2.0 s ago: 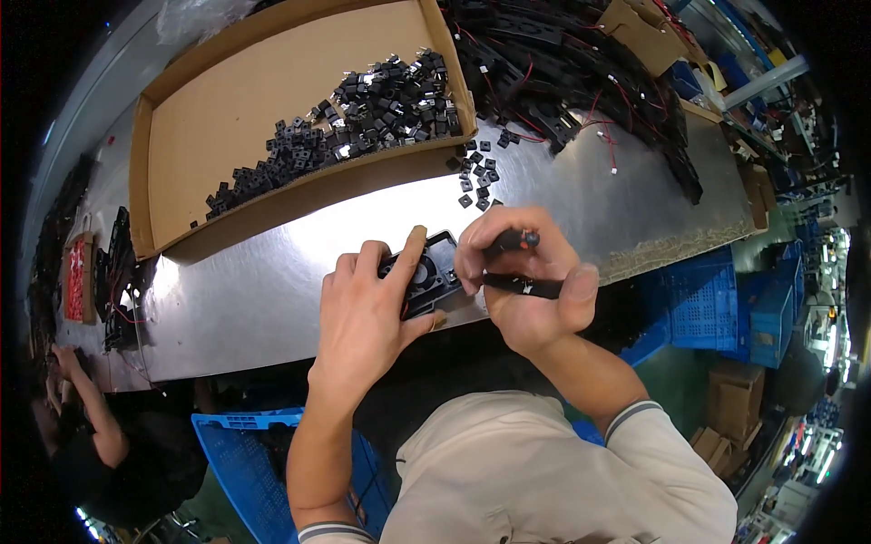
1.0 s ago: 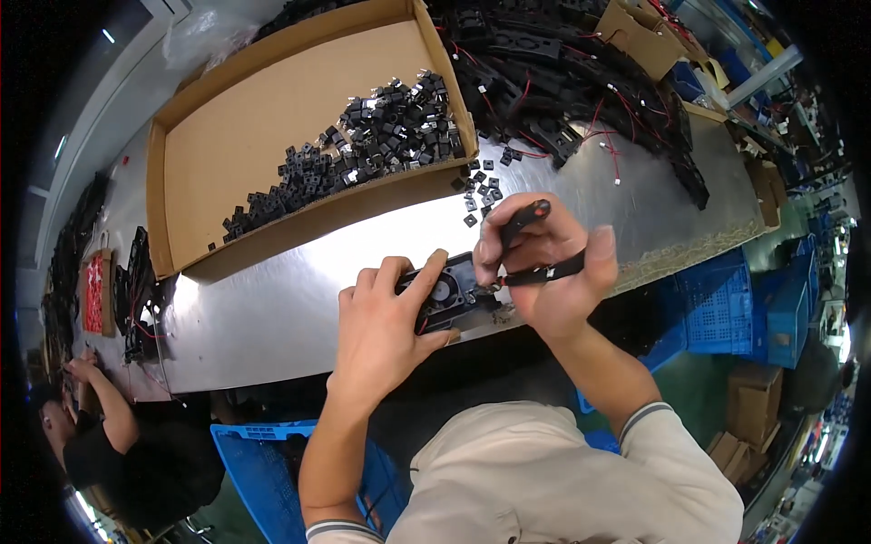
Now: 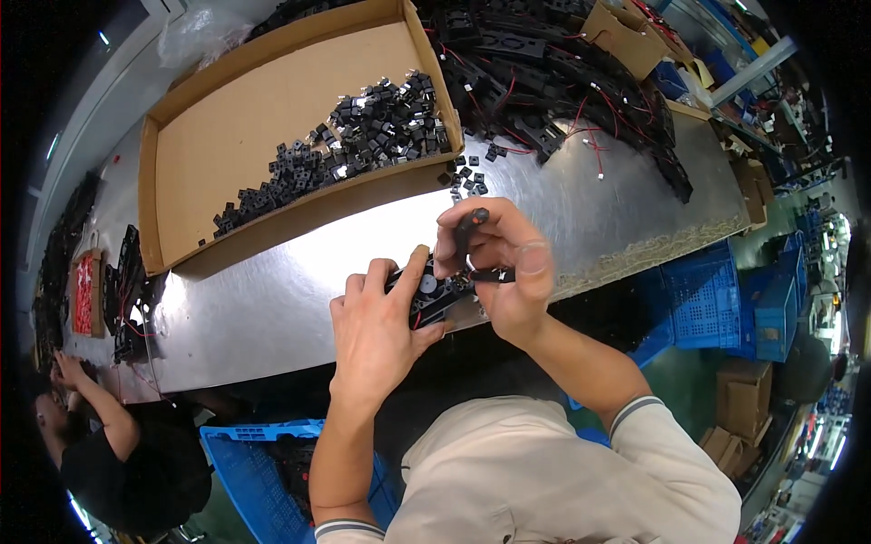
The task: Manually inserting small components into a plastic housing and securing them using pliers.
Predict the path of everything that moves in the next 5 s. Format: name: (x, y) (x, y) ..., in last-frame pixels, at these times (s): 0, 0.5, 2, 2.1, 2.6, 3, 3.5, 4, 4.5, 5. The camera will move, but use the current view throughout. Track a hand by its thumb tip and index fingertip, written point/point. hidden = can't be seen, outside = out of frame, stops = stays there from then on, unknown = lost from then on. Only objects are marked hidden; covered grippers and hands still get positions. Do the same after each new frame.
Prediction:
black dual-fan plastic housing: (415, 292) (416, 293) (412, 292) (413, 291) (406, 287) (410, 285) (414, 282) (422, 282) (410, 288) (172, 329)
black-handled pliers: (476, 261) (465, 261) (469, 244) (468, 244) (506, 280) (506, 269) (499, 280) (478, 232) (530, 179) (550, 218)
left hand: (430, 330)/(421, 253) (430, 327)/(423, 251) (425, 321)/(418, 245) (425, 321)/(418, 245) (430, 316)/(411, 245) (430, 317)/(412, 244) (429, 316)/(413, 244) (431, 318)/(426, 242) (422, 325)/(407, 252) (148, 348)/(145, 299)
right hand: (539, 249)/(442, 221) (512, 244)/(428, 236) (532, 196)/(430, 195) (521, 202)/(433, 204) (604, 316)/(479, 253) (620, 275)/(483, 221) (583, 301)/(485, 232) (540, 163)/(444, 191) (523, 204)/(509, 148) (521, 268)/(535, 195)

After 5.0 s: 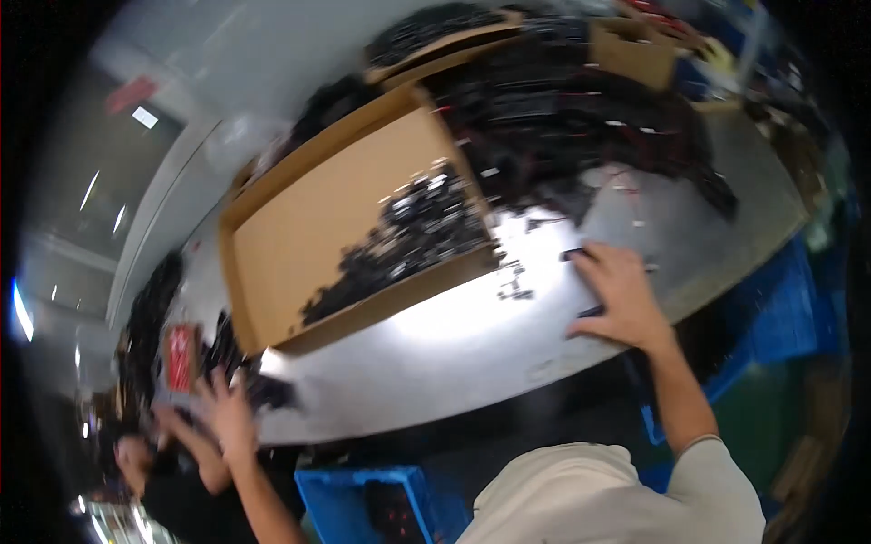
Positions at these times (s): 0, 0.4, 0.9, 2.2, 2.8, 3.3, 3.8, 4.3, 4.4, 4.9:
black dual-fan plastic housing: (271, 392) (252, 380) stops
black-handled pliers: (599, 279) (621, 271) stops
black dual-fan plastic housing: hidden hidden (557, 108) (415, 377) (485, 349) (486, 345) (489, 347) (447, 391) (455, 387) (499, 402)
left hand: (249, 408)/(245, 370) (482, 181)/(468, 150) (561, 123)/(550, 97) (402, 413)/(389, 394) (491, 408)/(512, 392) (541, 457)/(543, 439) (538, 430)/(545, 416) (479, 442)/(439, 358) (491, 430)/(442, 358) (528, 431)/(479, 372)
right hand: (574, 332)/(581, 260) (568, 334)/(565, 303) (477, 469)/(477, 503) (479, 425)/(458, 406) (525, 371)/(491, 345) (527, 346)/(497, 327) (534, 341)/(503, 327) (498, 332)/(470, 340) (472, 358)/(457, 357) (379, 235)/(372, 221)

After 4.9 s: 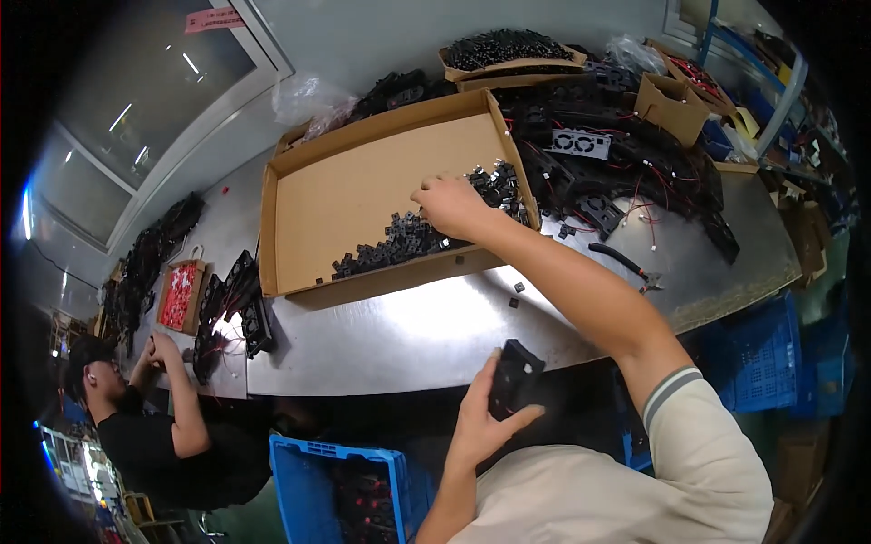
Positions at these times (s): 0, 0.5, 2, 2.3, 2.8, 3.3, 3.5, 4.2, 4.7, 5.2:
black dual-fan plastic housing: (513, 379) (455, 366) (484, 343) (491, 348) (486, 349) (489, 346) stops
small black square component: (519, 287) (519, 287) (519, 287) (519, 287) (519, 287) (519, 287) (519, 287) (519, 287) (524, 337) hidden
small black connector component: (421, 211) (483, 293) hidden hidden hidden hidden hidden hidden hidden hidden
left hand: (537, 410)/(498, 350) (477, 415)/(461, 335) (502, 370)/(508, 337) (510, 375)/(509, 329) (500, 371)/(502, 316) stops
right hand: (423, 213)/(420, 200) (480, 292)/(469, 276) (552, 341)/(538, 324) (534, 350)/(529, 339) (531, 347)/(532, 337) (541, 331)/(539, 323) (532, 347)/(530, 339) (532, 296)/(527, 282) (532, 345)/(527, 333) (531, 352)/(528, 340)

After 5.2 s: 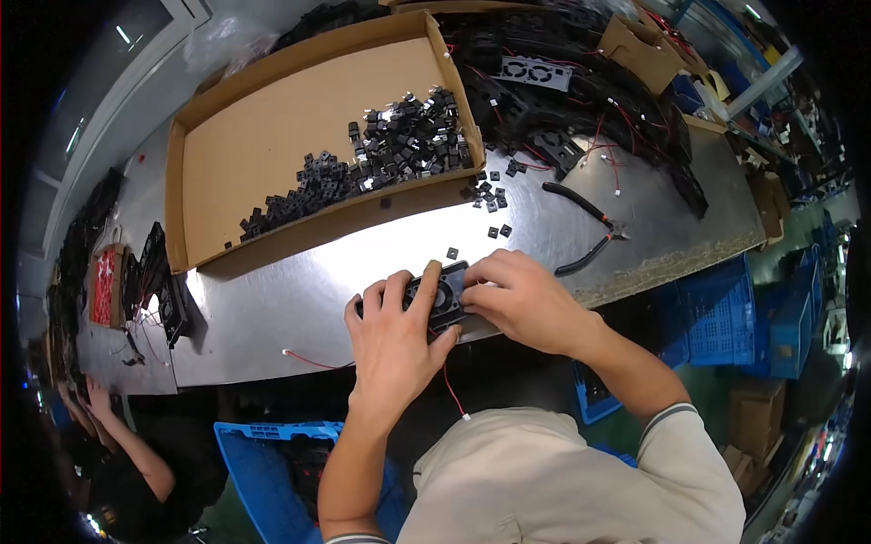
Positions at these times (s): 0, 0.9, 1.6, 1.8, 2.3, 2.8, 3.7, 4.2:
black-handled pliers: (592, 227) (599, 226) (499, 286) (499, 284) (502, 291) (507, 282) (504, 297) (519, 254)
right hand: (477, 313)/(473, 299) (659, 216)/(570, 177) (567, 256)/(457, 285) (566, 255)/(452, 286) (568, 294)/(456, 296) (600, 270)/(478, 249) (577, 278)/(466, 319) (611, 207)/(476, 223)

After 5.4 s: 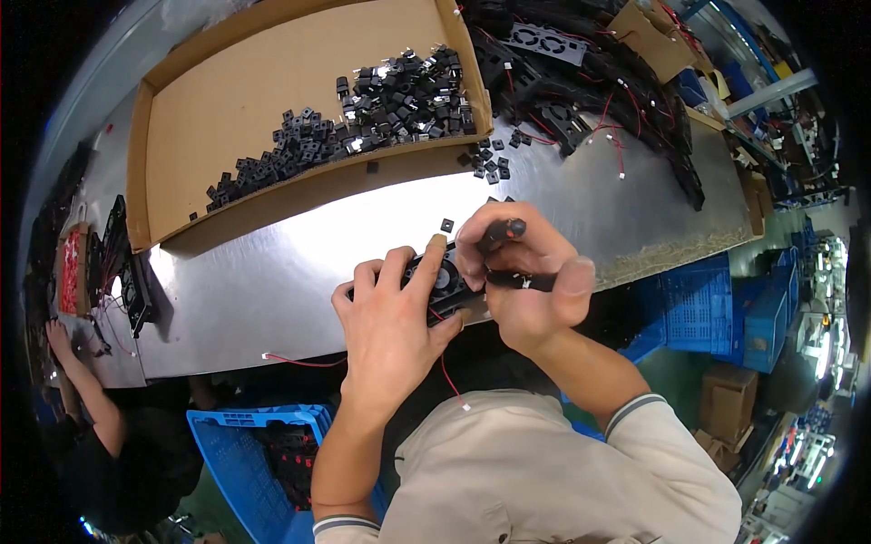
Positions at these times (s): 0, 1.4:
black-handled pliers: (504, 265) (511, 249)
left hand: (446, 317)/(433, 266) (446, 315)/(441, 243)
right hand: (609, 260)/(461, 233) (614, 208)/(463, 190)

